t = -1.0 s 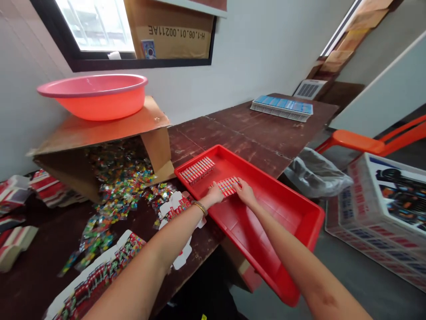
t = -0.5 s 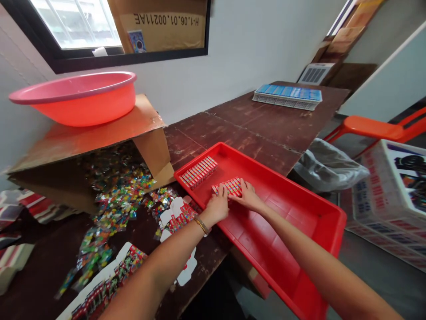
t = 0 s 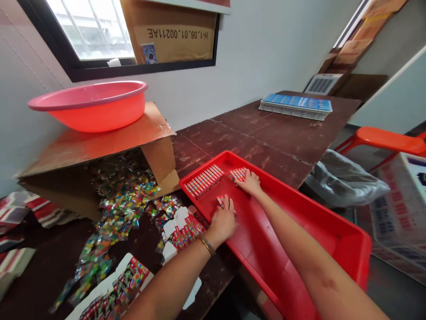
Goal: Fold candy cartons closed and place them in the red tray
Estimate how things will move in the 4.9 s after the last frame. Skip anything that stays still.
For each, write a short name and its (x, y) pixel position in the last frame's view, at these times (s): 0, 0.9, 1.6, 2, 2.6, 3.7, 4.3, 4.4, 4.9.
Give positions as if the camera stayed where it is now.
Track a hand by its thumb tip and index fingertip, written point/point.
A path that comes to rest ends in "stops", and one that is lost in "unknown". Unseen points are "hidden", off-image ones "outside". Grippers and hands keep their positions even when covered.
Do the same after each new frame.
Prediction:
bunch of closed red candy cartons: (240, 174) (224, 164) stops
closed red candy carton: hidden hidden (231, 203) (239, 162) (233, 162) hidden hidden hidden hidden
closed red candy carton: (220, 202) hidden (226, 208) (227, 207) (225, 204) (204, 203) (194, 215) stops
left hand: (237, 224)/(232, 200) (220, 210)/(218, 194) (228, 217)/(228, 203) (230, 219)/(227, 204) (230, 218)/(226, 202) (125, 306)/(127, 277) outside outside outside
right hand: (235, 180)/(246, 170) (228, 202)/(229, 191) (235, 206)/(232, 203) (243, 166)/(243, 164) (235, 170)/(233, 160) (203, 207)/(200, 203) (161, 280)/(160, 266) (137, 318)/(134, 296) (138, 300)/(131, 291)

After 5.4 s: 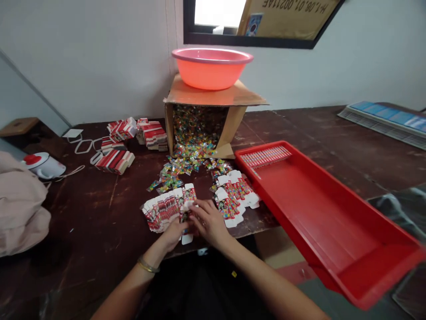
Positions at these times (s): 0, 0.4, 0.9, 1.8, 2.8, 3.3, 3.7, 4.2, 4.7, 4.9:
colorful red candy carton: (187, 219) (197, 242) (206, 252) (197, 270) (195, 274) (184, 229) (187, 210) (189, 213) (189, 222) (191, 223)
left hand: (195, 222)/(196, 218) (206, 243)/(206, 240) (204, 245)/(200, 232) (195, 263)/(205, 252) (198, 273)/(206, 262) (184, 240)/(184, 226) (193, 213)/(192, 207) (198, 217)/(195, 205) (188, 212)/(197, 216) (194, 219)/(199, 220)
right hand: (190, 224)/(184, 218) (197, 235)/(197, 235) (214, 234)/(214, 239) (195, 262)/(194, 263) (199, 264)/(195, 263) (193, 218)/(190, 220) (196, 173)/(193, 169) (191, 200)/(190, 200) (196, 216)/(194, 212) (194, 220)/(190, 219)

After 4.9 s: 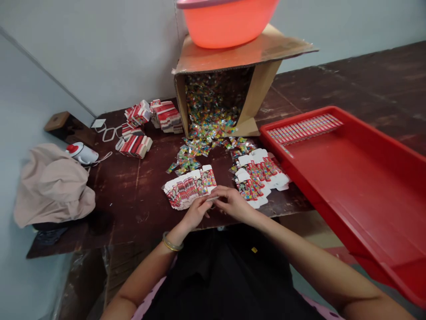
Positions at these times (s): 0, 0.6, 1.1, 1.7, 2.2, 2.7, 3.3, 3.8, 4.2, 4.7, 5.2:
colorful red candy carton: (210, 204) (204, 217) (143, 186) (144, 190) stops
colorful red candy carton: (208, 178) (208, 178) (209, 179) (214, 176) (210, 197) (212, 214) (219, 226) (218, 242) (214, 241) stops
left hand: (213, 200)/(218, 201) (207, 213)/(213, 204) (146, 187)/(144, 190) (205, 189)/(212, 193) (219, 205)/(218, 203) (223, 219)/(224, 216) (219, 223)/(213, 212) (215, 229)/(214, 232) (214, 236)/(220, 219) (217, 241)/(223, 235) (217, 245)/(221, 236)
right hand: (213, 201)/(208, 200) (214, 209)/(204, 201) (212, 190)/(207, 179) (220, 189)/(217, 189) (216, 200)/(216, 201) (213, 213)/(213, 213) (228, 211)/(230, 217) (218, 232)/(217, 230) (211, 228)/(209, 233) (219, 230)/(211, 227) (215, 224)/(211, 227)

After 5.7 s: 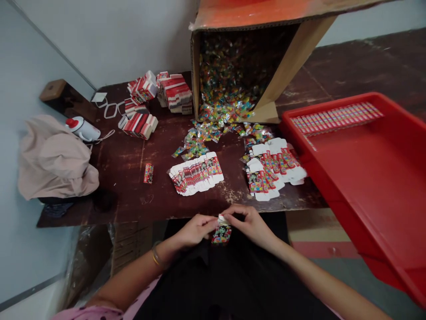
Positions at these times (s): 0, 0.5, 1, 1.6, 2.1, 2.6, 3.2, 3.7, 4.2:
colorful red candy carton: (222, 231) (226, 231) (223, 227) (219, 231) (218, 192) (211, 181) (217, 180) (219, 183) (221, 187)
left hand: (222, 224)/(226, 228) (222, 226)/(229, 219) (220, 214)/(234, 222) (215, 231)/(226, 220) (217, 201)/(215, 191) (216, 177)/(216, 182) (215, 168)/(224, 177) unknown
right hand: (224, 215)/(221, 219) (223, 210)/(219, 214) (226, 212)/(220, 211) (225, 227)/(214, 223) (227, 191)/(224, 193) (219, 138)/(217, 137) (225, 169)/(224, 171) (188, 221)/(178, 219) (227, 207)/(219, 199)

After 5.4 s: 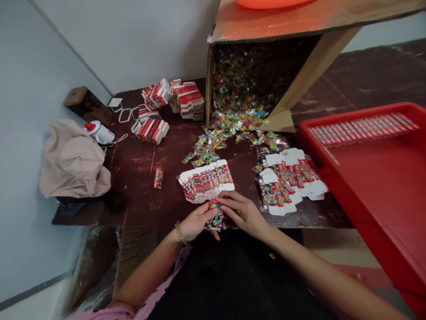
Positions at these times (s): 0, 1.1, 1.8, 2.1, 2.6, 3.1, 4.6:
colorful red candy carton: (215, 216) (160, 171) (162, 178) stops
colorful red candy carton: (225, 174) (225, 174) (211, 201) (225, 216) (233, 228) (234, 230) (226, 246)
left hand: (219, 209)/(224, 204) (161, 177)/(158, 164) (224, 203)/(226, 198) (239, 228)/(238, 213) (250, 243)/(248, 231) (238, 215)/(229, 207) (219, 232)/(231, 233)
right hand: (225, 207)/(215, 199) (233, 183)/(221, 169) (222, 209)/(214, 198) (230, 209)/(229, 195) (234, 226)/(236, 232) (239, 212)/(239, 206) (223, 231)/(221, 231)

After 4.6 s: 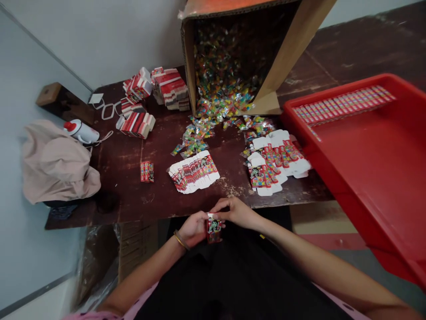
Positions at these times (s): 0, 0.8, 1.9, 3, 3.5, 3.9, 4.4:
colorful red candy carton: (214, 228) (212, 195) (210, 173) (216, 189) (215, 188) (209, 186) (197, 196)
left hand: (209, 217)/(221, 217) (209, 194)/(206, 186) (217, 182)/(214, 178) (211, 178)/(221, 182) (214, 184)/(221, 186) (210, 186)/(218, 185) (201, 197)/(205, 187)
right hand: (212, 216)/(210, 215) (218, 196)/(213, 188) (234, 179)/(229, 177) (222, 180)/(222, 174) (222, 186)/(217, 181) (214, 187)/(206, 184) (202, 185)/(197, 186)

